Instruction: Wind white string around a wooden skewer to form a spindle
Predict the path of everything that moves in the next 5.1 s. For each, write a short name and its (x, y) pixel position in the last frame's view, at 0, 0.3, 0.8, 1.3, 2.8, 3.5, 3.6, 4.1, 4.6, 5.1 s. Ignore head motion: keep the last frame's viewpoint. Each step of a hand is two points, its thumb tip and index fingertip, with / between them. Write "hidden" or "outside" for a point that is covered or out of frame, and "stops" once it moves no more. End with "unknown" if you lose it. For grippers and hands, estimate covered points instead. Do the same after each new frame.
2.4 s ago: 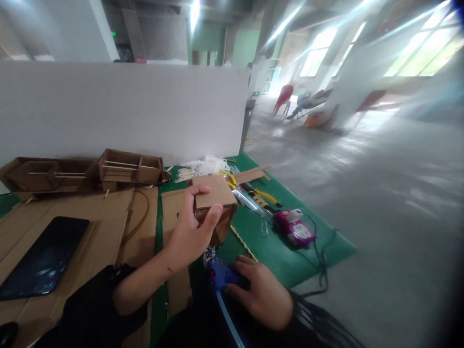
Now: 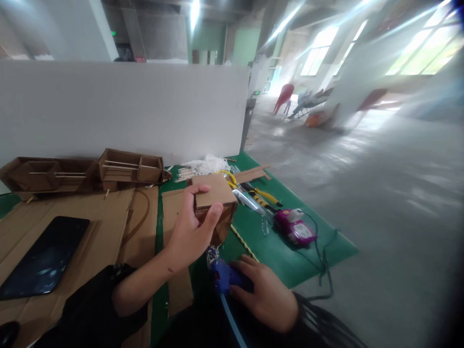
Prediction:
right hand: (232, 287)/(225, 270) (232, 286)/(225, 271) (231, 285)/(224, 267) (231, 285)/(224, 268) (233, 285)/(226, 269) (229, 279)/(228, 272) (229, 278)/(229, 273) (230, 279)/(229, 273) (230, 280)/(229, 273) (229, 281)/(231, 278)

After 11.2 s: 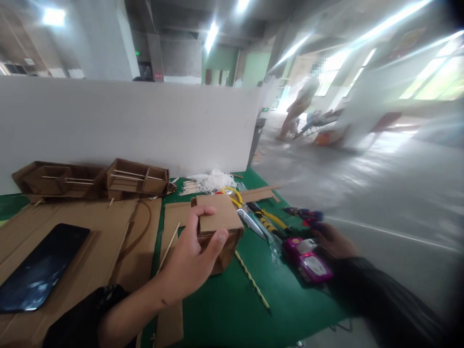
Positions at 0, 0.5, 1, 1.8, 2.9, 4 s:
right hand: (312, 227)/(312, 226) (312, 230)/(315, 226) (311, 281)/(306, 261) (214, 268)/(209, 256) (213, 256)/(210, 259) (215, 258)/(211, 256)

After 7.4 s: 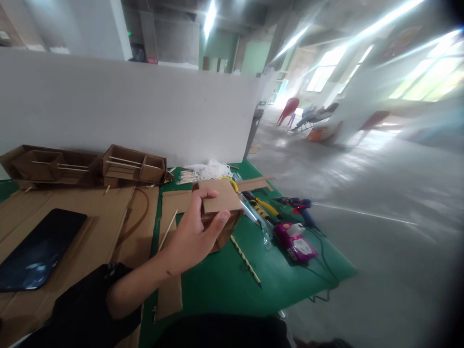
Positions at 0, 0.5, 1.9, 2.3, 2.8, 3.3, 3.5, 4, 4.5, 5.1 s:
left hand: (225, 209)/(216, 195) (225, 209)/(216, 195) (223, 206)/(213, 192) (223, 205)/(213, 191) (223, 206)/(213, 188) (225, 217)/(212, 182) (217, 218)/(209, 181) (198, 213)/(209, 189) (198, 206)/(210, 195) (193, 206)/(222, 193)

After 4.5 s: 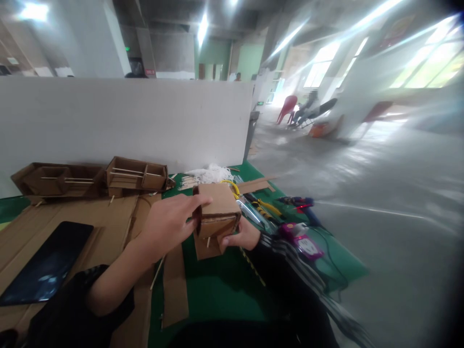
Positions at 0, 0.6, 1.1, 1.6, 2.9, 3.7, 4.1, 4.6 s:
cardboard model with wooden skewers: (217, 219) (214, 222) (216, 229) (229, 210) (210, 214) stops
left hand: (197, 212)/(208, 200) (193, 212)/(219, 197) (171, 201)/(179, 182) (200, 225)/(195, 214) (205, 214)/(204, 222) (206, 213)/(203, 223) (205, 234)/(208, 216) (197, 237)/(207, 222)
right hand: (222, 244)/(214, 210) (220, 247)/(214, 203) (272, 221)/(233, 206) (260, 209)/(259, 186) (225, 212)/(225, 180) stops

